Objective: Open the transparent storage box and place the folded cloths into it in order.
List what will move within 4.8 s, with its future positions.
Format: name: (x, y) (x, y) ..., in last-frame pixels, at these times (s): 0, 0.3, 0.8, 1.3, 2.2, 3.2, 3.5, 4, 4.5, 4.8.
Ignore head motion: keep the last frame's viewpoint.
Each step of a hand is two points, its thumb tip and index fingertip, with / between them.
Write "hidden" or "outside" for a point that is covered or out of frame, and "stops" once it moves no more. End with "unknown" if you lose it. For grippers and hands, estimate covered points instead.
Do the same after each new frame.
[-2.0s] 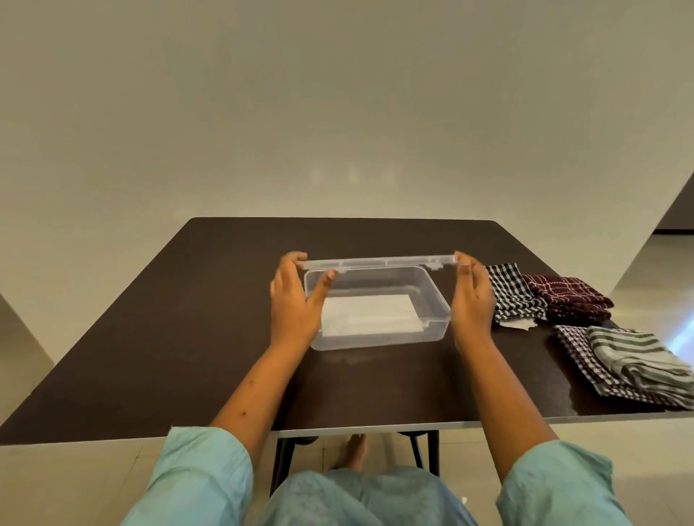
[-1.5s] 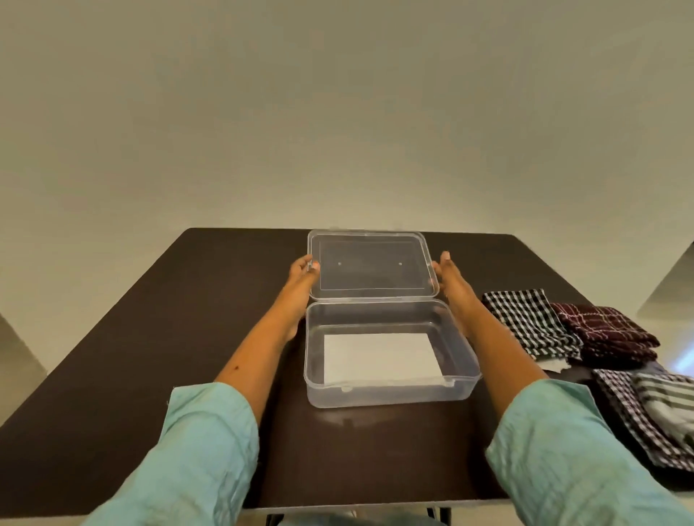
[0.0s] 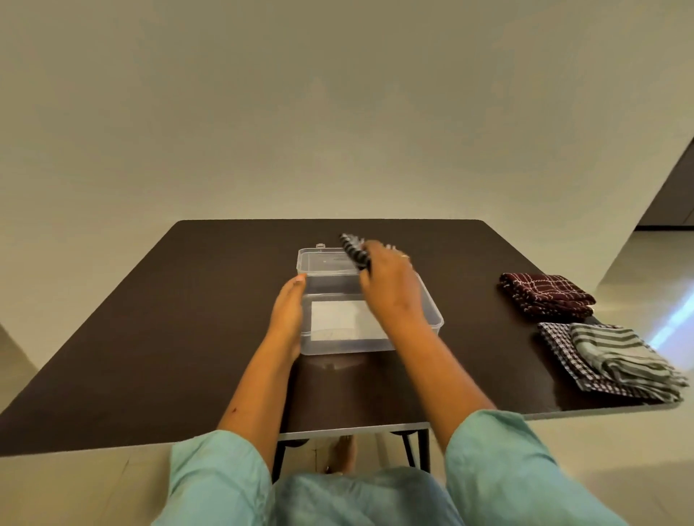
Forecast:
black and white checked cloth: (360, 252) (332, 298) (327, 311) stops
maroon and white small-checked cloth: (577, 360) (577, 360) (577, 360) (577, 360) (570, 350) (493, 309) (441, 297) (381, 295) (379, 304) (379, 307)
green and white striped cloth: (625, 357) (625, 357) (625, 357) (625, 357) (540, 345) (604, 366) (593, 358) stops
left hand: (303, 279)/(311, 278) (298, 285)/(301, 280) (304, 320)/(305, 283) (318, 302)/(315, 263) (538, 348)/(511, 328) (476, 289)/(465, 287) (443, 267)/(438, 257) (369, 299)/(368, 269) (379, 329)/(367, 288) (377, 330)/(364, 288)
right hand: (370, 262)/(366, 248) (318, 319)/(319, 315) (316, 330)/(307, 299) (332, 296)/(331, 277) (544, 357)/(556, 330) (562, 317)/(565, 299) (466, 267)/(458, 245) (410, 298)/(406, 276) (392, 308)/(385, 275) (390, 322)/(384, 290)

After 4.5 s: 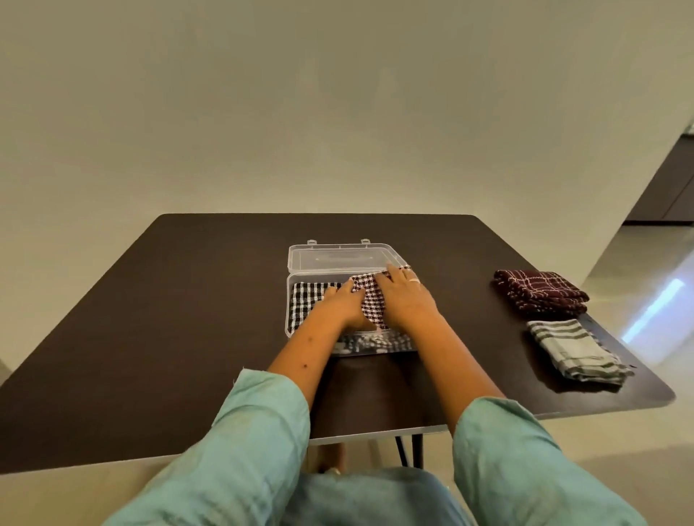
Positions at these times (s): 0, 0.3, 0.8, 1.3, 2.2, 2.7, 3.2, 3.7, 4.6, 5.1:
green and white striped cloth: (579, 350) (579, 350) (573, 350) (480, 293) (322, 296) stops
dark maroon plaid cloth: (541, 293) (541, 293) (541, 293) (541, 293) (541, 293) (542, 292) (516, 295) (503, 327) (378, 296) (386, 297)
left hand: (374, 326)/(362, 284) (372, 327)/(359, 284) (479, 305)/(475, 278) (477, 284)/(454, 275) (299, 302)/(303, 292) (468, 300)/(479, 281) (493, 319)/(500, 295) (509, 333)/(523, 302) (371, 315)/(367, 286) (303, 268)/(300, 264)
right hand: (387, 305)/(380, 271) (385, 318)/(378, 285) (534, 341)/(550, 326) (492, 302)/(485, 290) (314, 317)/(305, 313) (486, 290)/(494, 272) (512, 301)/(526, 326) (513, 320)/(528, 311) (401, 304)/(403, 297) (391, 266)/(400, 272)

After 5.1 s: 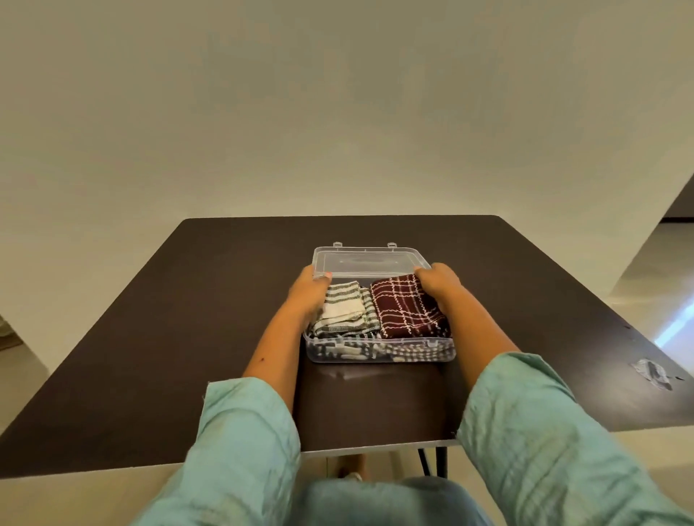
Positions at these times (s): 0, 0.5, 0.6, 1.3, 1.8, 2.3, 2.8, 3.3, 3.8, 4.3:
transparent plastic storage box with hinged lid: (377, 316) (384, 309) (386, 312) (386, 315) (386, 320) (386, 320) (385, 318) (398, 296) (457, 235) (473, 210)
green and white striped cloth: (345, 309) (345, 309) (345, 309) (345, 309) (345, 309) (345, 309) (345, 309) (345, 309) (440, 216) (461, 185)
dark maroon plaid cloth: (408, 307) (408, 307) (408, 307) (408, 307) (408, 307) (408, 307) (408, 307) (408, 307) (472, 240) (481, 211)
left hand: (327, 272)/(323, 267) (272, 253)/(319, 254) (278, 253)/(328, 265) (355, 329)/(362, 303) (344, 345)/(349, 317) (338, 347)/(349, 319) (339, 342)/(343, 314) (351, 311)/(338, 281) (445, 253)/(432, 234) (419, 231)/(410, 211)
right hand: (415, 270)/(423, 276) (443, 262)/(430, 257) (444, 264)/(427, 262) (440, 322)/(431, 303) (438, 344)/(435, 310) (438, 343)/(436, 310) (438, 341)/(436, 308) (443, 318)/(444, 291) (449, 269)/(463, 264) (455, 247)/(467, 238)

